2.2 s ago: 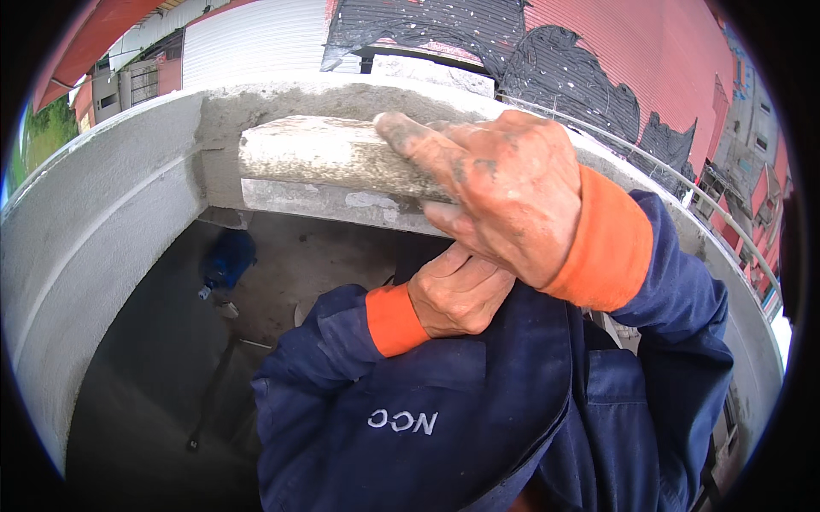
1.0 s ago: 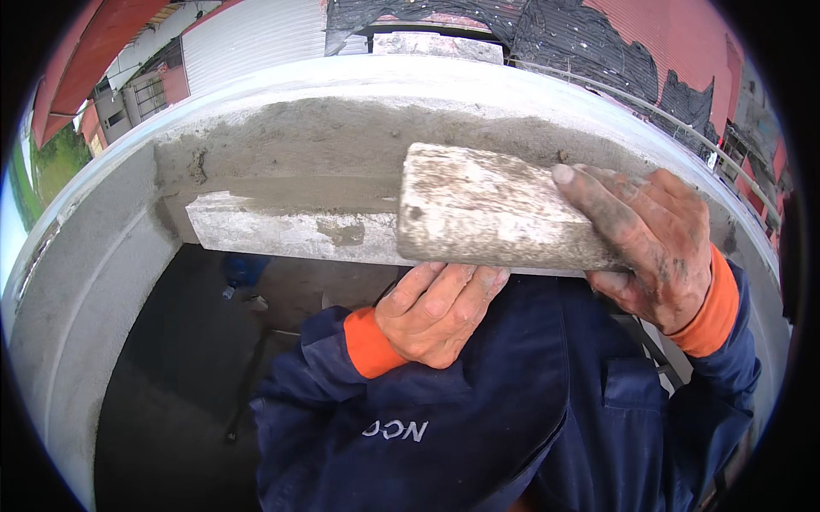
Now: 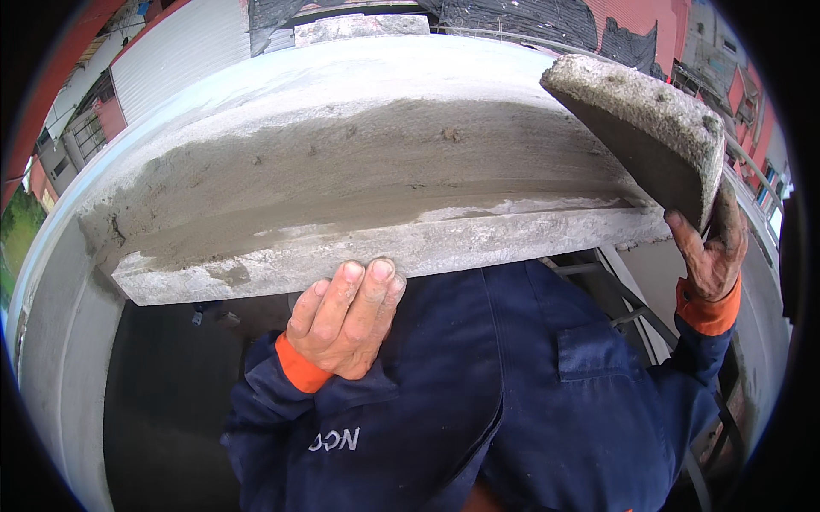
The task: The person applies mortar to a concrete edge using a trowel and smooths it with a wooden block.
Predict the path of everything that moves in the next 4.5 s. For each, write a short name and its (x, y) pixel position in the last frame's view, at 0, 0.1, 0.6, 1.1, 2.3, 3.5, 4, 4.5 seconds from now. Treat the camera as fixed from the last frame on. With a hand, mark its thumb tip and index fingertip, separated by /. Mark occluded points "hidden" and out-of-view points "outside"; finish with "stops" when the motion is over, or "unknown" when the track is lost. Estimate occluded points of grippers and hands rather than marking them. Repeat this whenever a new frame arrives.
mortar-stained white float block: (647, 134) (627, 132) (558, 69) (196, 99) (183, 207) (317, 223) (311, 226) (321, 262)
long aluminium straightedge: (391, 250) (395, 248) (359, 205) (381, 164) outside stops
left hand: (385, 281)/(398, 274) (385, 280)/(399, 275) (393, 276)/(404, 262) (382, 275)/(372, 278) (283, 313)/(240, 248) (340, 247)/(335, 250) (326, 247)/(330, 263) (310, 247)/(312, 256)
right hand: (669, 219)/(699, 158) (661, 218)/(692, 150) (647, 172)/(664, 78) (379, 168)/outside (678, 237)/(680, 214) (222, 51)/(218, 44) (209, 50)/(209, 37) (546, 32)/(540, 16)

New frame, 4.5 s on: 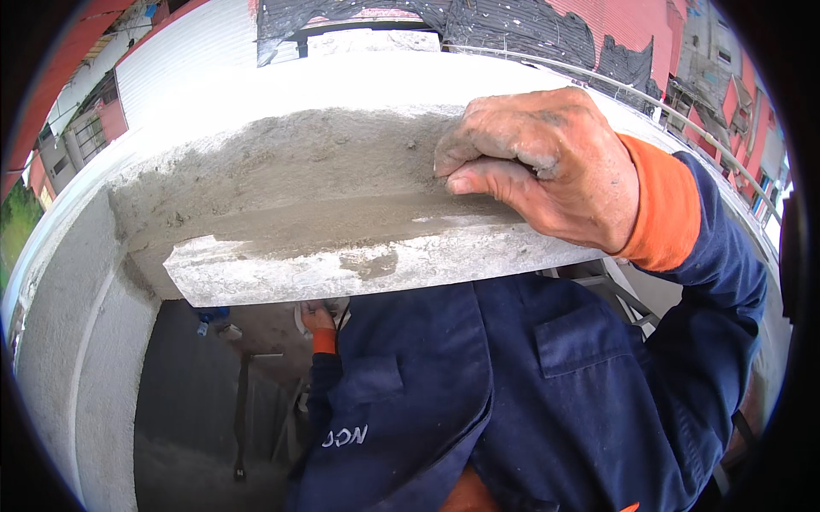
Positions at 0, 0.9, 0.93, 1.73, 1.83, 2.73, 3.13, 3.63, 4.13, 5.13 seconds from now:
mortar-stained white float block: (323, 305) (213, 350) (215, 378) (335, 36) (276, 76) (125, 182) (504, 126) (386, 108) (526, 124) (608, 149)
long aluminium straightedge: (391, 262) (391, 262) (391, 262) (391, 262) (391, 262) (219, 218) (293, 199) (283, 198) (300, 195) (362, 188)
left hand: (313, 292)/(315, 300) (317, 398)/(275, 344) (327, 392)/(282, 327) (357, 209)/(304, 176) (358, 216)/(308, 186) (349, 242)/(297, 214) (355, 250)/(302, 225) (369, 242)/(299, 218) (359, 243)/(299, 221) (323, 244)/(267, 220)
right hand: (455, 175)/(453, 150) (370, 436)/(255, 337) (372, 438)/(244, 341) (451, 91)/outside (420, 119)/(325, 14) (283, 173)/(162, 120) (621, 194)/(566, 74) (550, 146)/(416, 23) (659, 180)/(601, 63) (686, 198)/(663, 118)

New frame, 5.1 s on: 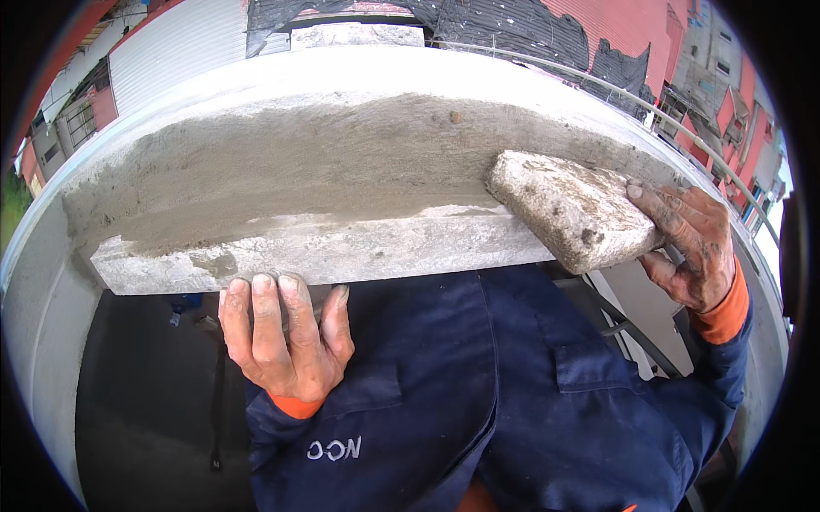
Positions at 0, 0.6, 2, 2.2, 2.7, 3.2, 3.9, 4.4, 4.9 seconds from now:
mortar-stained white float block: (577, 207) (414, 48) outside outside (311, 320) (280, 256) (319, 219) (320, 209) (314, 217)
long aluminium straightedge: (365, 250) (376, 244) (348, 127) (369, 118) (411, 137) stops
left hand: (329, 290)/(284, 275) (318, 284)/(276, 272) (368, 192)/(340, 176) (385, 187)/(347, 163) (352, 314)/(331, 286) (288, 264)/(286, 255) (325, 224)/(326, 219) (327, 218)/(328, 211) (324, 222)/(326, 222)
right hand: (643, 250)/(630, 188) (574, 163)/(559, 35) outside unknown

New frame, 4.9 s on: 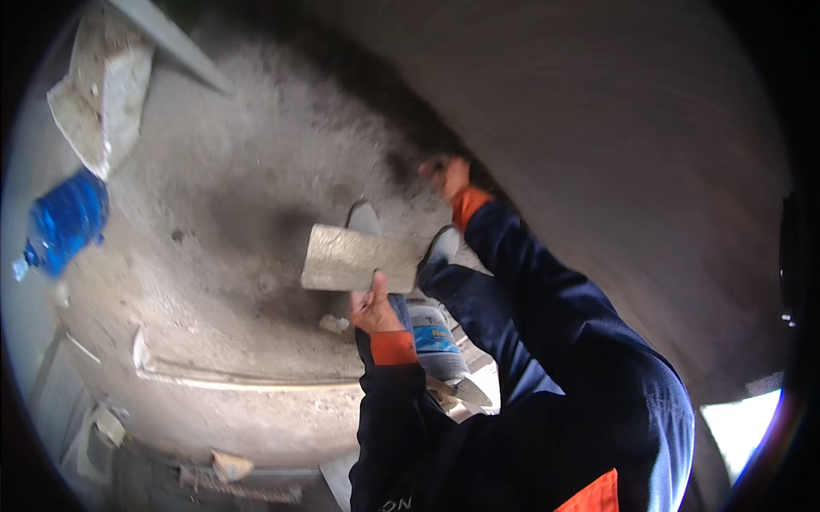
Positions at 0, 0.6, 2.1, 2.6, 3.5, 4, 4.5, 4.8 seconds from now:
mortar-stained white float block: (359, 261) (571, 505) (753, 325) (736, 341) (747, 335) hidden (723, 351) (756, 332)
long aluminium straightedge: (764, 273) (764, 273) (750, 341) (749, 343) (752, 338) hidden (741, 346) (754, 341)
left hand: (378, 279)/(372, 280) (564, 498)/(553, 500) (747, 362)/(761, 350) (749, 365)/(762, 350) (747, 367)/(762, 353) (753, 362)/(764, 353) (746, 368)/(760, 356) (747, 368)/(760, 357)
right hand: (433, 154)/(427, 155) (776, 322)/(775, 306) (747, 353)/(763, 317) (735, 369)/(748, 334) (745, 367)/(758, 330) unknown

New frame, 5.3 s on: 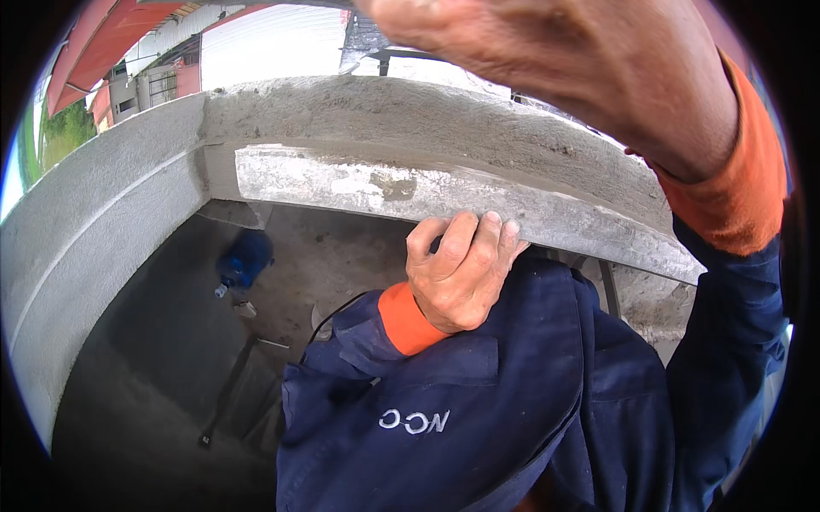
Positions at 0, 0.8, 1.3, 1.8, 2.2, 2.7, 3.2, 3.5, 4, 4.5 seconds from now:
mortar-stained white float block: (667, 196) (755, 193) (713, 221) (716, 210) (717, 200) (721, 227) (736, 241) (772, 261) (780, 294) (757, 247)
long aluminium straightedge: (474, 198) (566, 243) (576, 249) (582, 231) (533, 208) (549, 199) (589, 196) (625, 201) (446, 285) (414, 215)
left hand: (513, 245)/(513, 229) (458, 255)/(458, 235) (448, 244)/(454, 229) (470, 242)/(479, 226) (526, 263)/(543, 224) (554, 242)/(592, 192) (536, 213)/(570, 166) (546, 225)/(590, 167) (386, 322)/(366, 288) (330, 298)/(322, 263)
right hand: (478, 149)/(446, 76) (759, 230)/(777, 199) (735, 252)/(745, 216) (738, 252)/(746, 218) (737, 252)/(750, 223) (731, 282)/(751, 251) (736, 299)/(759, 269) unknown

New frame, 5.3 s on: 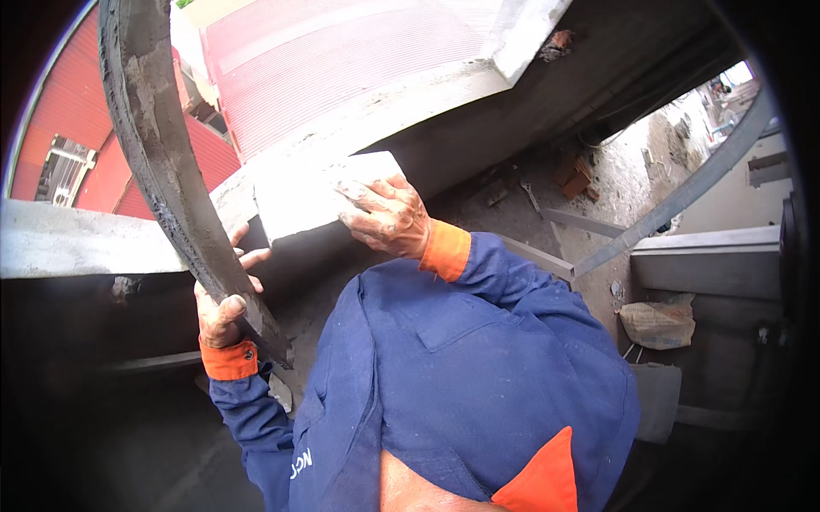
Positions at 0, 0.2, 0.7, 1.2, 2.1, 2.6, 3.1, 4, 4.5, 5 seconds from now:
mortar-stained white float block: (327, 195) (318, 232) (324, 250) (356, 131) (204, 210) (213, 197) (220, 197) (221, 213) (380, 126) (337, 148)
long aluminium straightedge: (173, 192) (212, 225) (248, 234) (209, 290) (322, 384) (315, 382) (305, 384) (280, 374) (270, 365) (273, 357)
left hand: (240, 307)/(238, 242) (266, 332)/(257, 275) (300, 331)/(280, 293) (298, 367)/(267, 345) (363, 383)/(353, 387) (356, 384)/(346, 389) (347, 386)/(339, 389) (325, 380)/(316, 383) (320, 383)/(311, 385) (326, 377)/(318, 381)
right hand: (353, 222)/(344, 214) (348, 250)/(344, 252) (356, 277)/(316, 272) (380, 165)/(354, 124) (207, 220)/(197, 201) (230, 216)/(207, 195) (238, 217)/(215, 194) (248, 215)/(227, 192) (393, 141)/(376, 107) (358, 151)/(329, 119)

